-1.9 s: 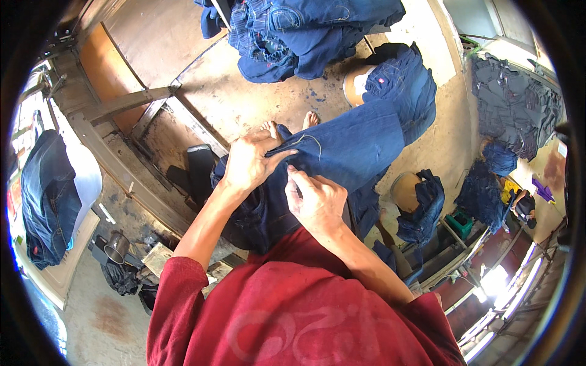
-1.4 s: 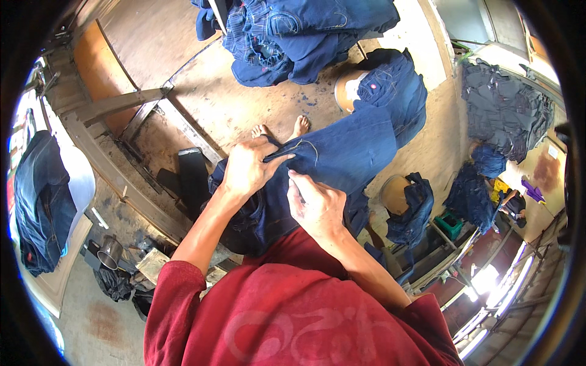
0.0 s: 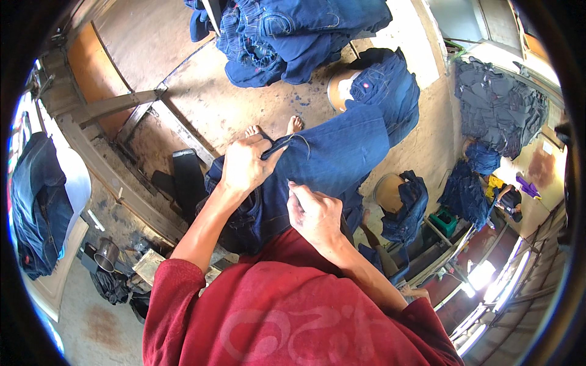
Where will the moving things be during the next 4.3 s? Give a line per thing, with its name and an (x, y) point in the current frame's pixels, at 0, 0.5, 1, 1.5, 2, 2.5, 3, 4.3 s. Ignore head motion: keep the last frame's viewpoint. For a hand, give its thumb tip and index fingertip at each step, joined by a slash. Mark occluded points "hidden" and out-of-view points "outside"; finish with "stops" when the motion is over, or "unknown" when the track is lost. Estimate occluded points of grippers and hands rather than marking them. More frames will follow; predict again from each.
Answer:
blue jeans: (302, 167) (303, 165) (303, 164) (305, 164) (300, 171) (309, 173) (310, 177) (303, 178)
small metal blade: (291, 184) (292, 182) (293, 179) (293, 176) (332, 179) (355, 189) (348, 201) (329, 227)
left hand: (281, 150)/(267, 150) (280, 150)/(266, 151) (280, 149)/(265, 151) (278, 150)/(267, 147) (257, 187)/(207, 167) (278, 221)/(274, 198) (276, 236)/(282, 212) (262, 243)/(266, 216)
right hand: (294, 192)/(290, 184) (296, 190)/(292, 185) (296, 189)/(294, 183) (298, 187)/(295, 181) (331, 187)/(334, 177) (360, 196)/(360, 190) (352, 206)/(350, 202) (329, 228)/(333, 228)

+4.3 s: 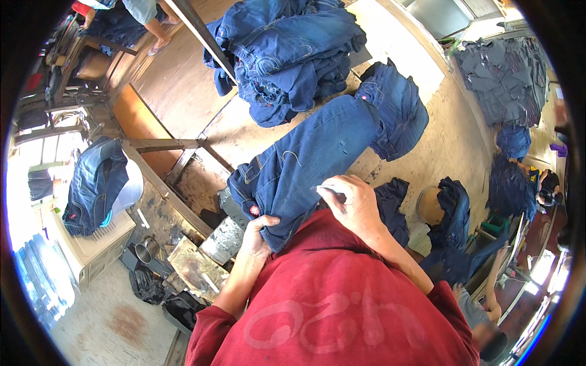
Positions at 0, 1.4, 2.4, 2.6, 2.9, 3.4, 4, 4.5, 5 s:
blue jeans: (302, 163) (303, 155) (307, 147) (308, 148) (307, 151) (310, 152) (308, 157) (337, 130) (329, 131)
small metal blade: (321, 188) (299, 182) (348, 149) (354, 145) (359, 140) (358, 148) (377, 130) (369, 142) (357, 160)
left hand: (274, 221)/(281, 204) (274, 222)/(277, 204) (321, 161)/(314, 158) (316, 164)/(311, 164) (345, 144)/(339, 145) (333, 162)/(337, 167) (246, 187)/(234, 190) (360, 179)/(347, 172) (271, 148)/(284, 143)
right hand: (322, 190)/(325, 189) (296, 191)/(303, 192) (346, 144)/(347, 139) (352, 141)/(354, 138) (356, 140)/(355, 137) (359, 149)/(353, 143) (367, 125)/(366, 134) (374, 67)/(384, 72) (349, 170)/(354, 163)

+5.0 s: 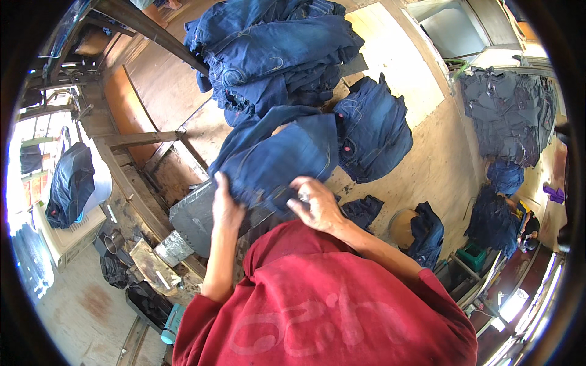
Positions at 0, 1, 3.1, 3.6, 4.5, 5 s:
blue jeans: (277, 160) (260, 189) (269, 189) (269, 186) (248, 174) (245, 180)
small metal blade: (300, 195) (249, 195) (254, 193) (263, 192) (280, 187) (279, 190)
left hand: (217, 171)/(234, 164) (260, 143)/(242, 151) (248, 129)/(241, 125) (245, 133)/(236, 130) (267, 210)/(256, 196) (250, 215)/(254, 217)
right hand: (289, 204)/(296, 198) (255, 202)/(251, 196) (260, 200)/(255, 197) (261, 196)/(262, 187) (267, 190)/(272, 186) (267, 194)/(272, 191)

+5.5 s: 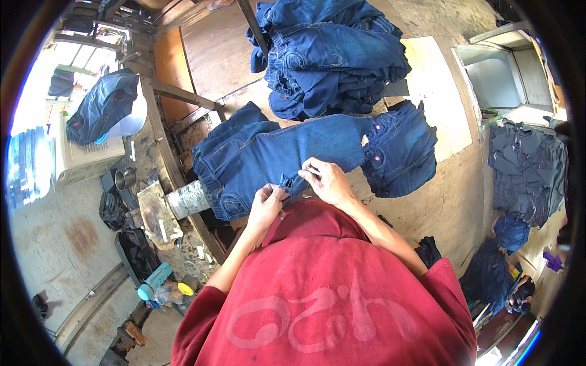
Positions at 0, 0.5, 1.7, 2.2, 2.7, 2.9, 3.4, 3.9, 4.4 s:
blue jeans: (277, 156) (277, 155) (353, 143) (372, 30) (332, 49) stops
blue jeans: (400, 150) (400, 150) (400, 150) (400, 150) (400, 150) (406, 151) (426, 142) (317, 150) (290, 159)
small metal blade: (312, 170) hidden (458, 158) (482, 135) (379, 180) (384, 191) (409, 178) (306, 207) (366, 165)
left hand: (282, 186)/(285, 192) (280, 208)/(282, 169) (323, 123)/(322, 118) outside (249, 88)/(241, 80) (360, 149)/(356, 140) (409, 129)/(413, 137) (244, 169)/(244, 168) (225, 158)/(213, 147)
right hand: (301, 170)/(307, 169) (303, 180)/(308, 175) (453, 142)/(450, 149) (476, 125)/(471, 127) (371, 188)/(384, 180) (379, 193)/(386, 187) (402, 171)/(412, 173) (303, 207)/(309, 201) (387, 144)/(366, 147)

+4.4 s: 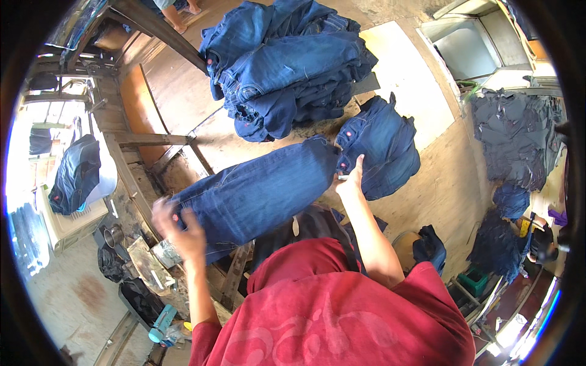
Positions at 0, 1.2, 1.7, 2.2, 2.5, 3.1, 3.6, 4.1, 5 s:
blue jeans: (256, 195) (232, 208) (228, 206) (213, 163) (211, 167) (206, 165) (208, 166) (208, 167) (212, 172)
small metal blade: (341, 178) hidden (340, 174) (262, 188) (259, 173) (262, 177) (265, 179) (266, 181) (270, 181)
left hand: (191, 210)/(177, 203) (328, 195)/(319, 174) (222, 201)/(191, 182) (288, 155)/(266, 155) (278, 138)/(269, 130) stops
right hand: (359, 152)/(339, 159) (324, 155)/(336, 157) (342, 178)/(347, 171) (265, 197)/(263, 191) (261, 184)/(260, 179) (262, 185)/(263, 180) (268, 186)/(266, 186) (269, 188)/(269, 188) (275, 187)/(274, 186)

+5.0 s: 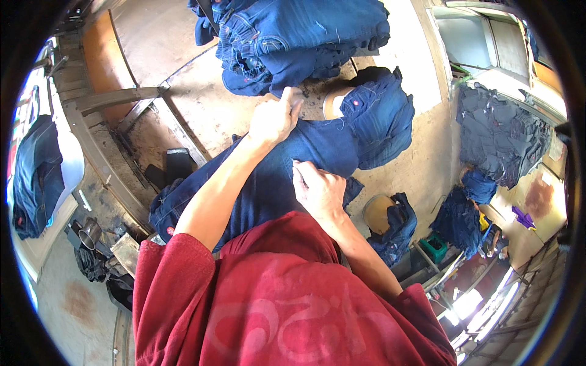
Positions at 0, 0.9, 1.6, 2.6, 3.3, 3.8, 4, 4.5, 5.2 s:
blue jeans: (272, 181) (268, 176) (260, 176) stops
small metal blade: (295, 162) (382, 127) (235, 189) (241, 187) (242, 184) (244, 201) (243, 193) (245, 197) (247, 193)
left hand: (302, 104)/(295, 92) (228, 181)/(218, 173) (231, 176)/(228, 161) (230, 174)/(228, 163) (231, 173)/(227, 162) (231, 170)/(226, 160) stops
right hand: (301, 169)/(301, 168) (376, 122)/(381, 127) (240, 200)/(238, 194) (244, 199)/(242, 195) (246, 197)/(244, 192) (248, 206)/(244, 203) (248, 205)/(245, 202) (249, 205)/(246, 201) (249, 205)/(247, 195)

